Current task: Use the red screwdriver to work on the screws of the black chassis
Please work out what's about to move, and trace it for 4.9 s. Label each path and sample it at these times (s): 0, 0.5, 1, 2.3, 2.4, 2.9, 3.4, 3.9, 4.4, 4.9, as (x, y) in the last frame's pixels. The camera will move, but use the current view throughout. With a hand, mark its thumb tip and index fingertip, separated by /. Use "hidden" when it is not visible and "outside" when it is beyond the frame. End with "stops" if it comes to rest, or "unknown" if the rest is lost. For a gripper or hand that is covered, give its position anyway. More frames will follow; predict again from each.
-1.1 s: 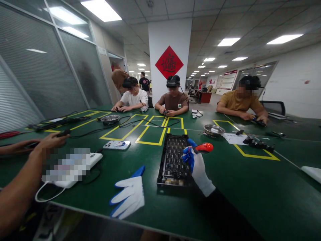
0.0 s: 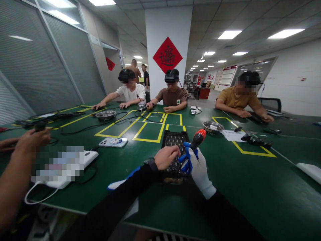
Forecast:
left hand: (177, 152)/(179, 157) (180, 167)/(179, 167) (180, 170)/(179, 170) stops

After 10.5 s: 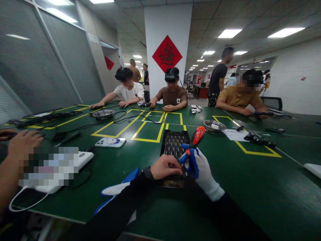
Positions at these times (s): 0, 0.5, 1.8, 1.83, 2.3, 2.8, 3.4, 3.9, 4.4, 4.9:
red and black screwdriver: (195, 141) (193, 138) (164, 153) (162, 151) (145, 150) (147, 151) (141, 153) stops
left hand: (182, 173)/(181, 171) (182, 172)/(181, 171) (179, 154)/(180, 149) (178, 152)/(178, 148) (153, 152)/(148, 154) (155, 150)/(151, 153) (177, 153)/(178, 153) (175, 155)/(176, 155) (167, 148)/(168, 148) (154, 149)/(153, 151)
right hand: (193, 150)/(187, 147) (193, 150)/(188, 147) (178, 151)/(171, 148) (177, 148)/(170, 143) (171, 147)/(172, 146) (168, 145)/(168, 143) (180, 151)/(179, 151) (179, 155)/(179, 155) (180, 155)/(185, 156) (185, 152)/(183, 152)

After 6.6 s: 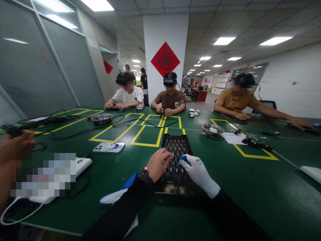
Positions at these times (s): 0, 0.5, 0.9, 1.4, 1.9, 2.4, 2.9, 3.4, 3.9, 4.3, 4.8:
left hand: (172, 157)/(174, 157) (175, 159)/(177, 159) (176, 160)/(178, 161) (176, 160)/(177, 162) (177, 162)/(178, 163) (178, 163)/(177, 161) (175, 159)/(175, 161) stops
right hand: (183, 160)/(184, 166) (182, 160)/(180, 159) (182, 161)/(181, 162) (182, 164)/(179, 161) (181, 163)/(182, 163) (181, 163)/(182, 164) (183, 160)/(181, 161) (181, 162)/(181, 161) (184, 157)/(184, 163) (188, 155)/(190, 163) (185, 155)/(190, 163)

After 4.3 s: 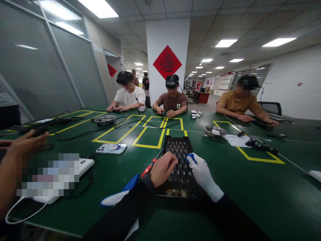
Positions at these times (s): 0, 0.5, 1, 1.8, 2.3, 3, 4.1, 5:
left hand: (176, 162)/(176, 164) (176, 161)/(176, 164) (177, 161)/(177, 163) (178, 163)/(177, 165) (175, 160)/(173, 162) (174, 159)/(173, 162) (174, 158)/(172, 162) (170, 152)/(169, 154)
right hand: (190, 157)/(192, 165) (187, 157)/(192, 165) (185, 158)/(186, 164) (183, 164)/(184, 169) (187, 188)/(187, 186) (185, 189)/(186, 186) (185, 191)/(187, 187) (185, 177)/(187, 176)

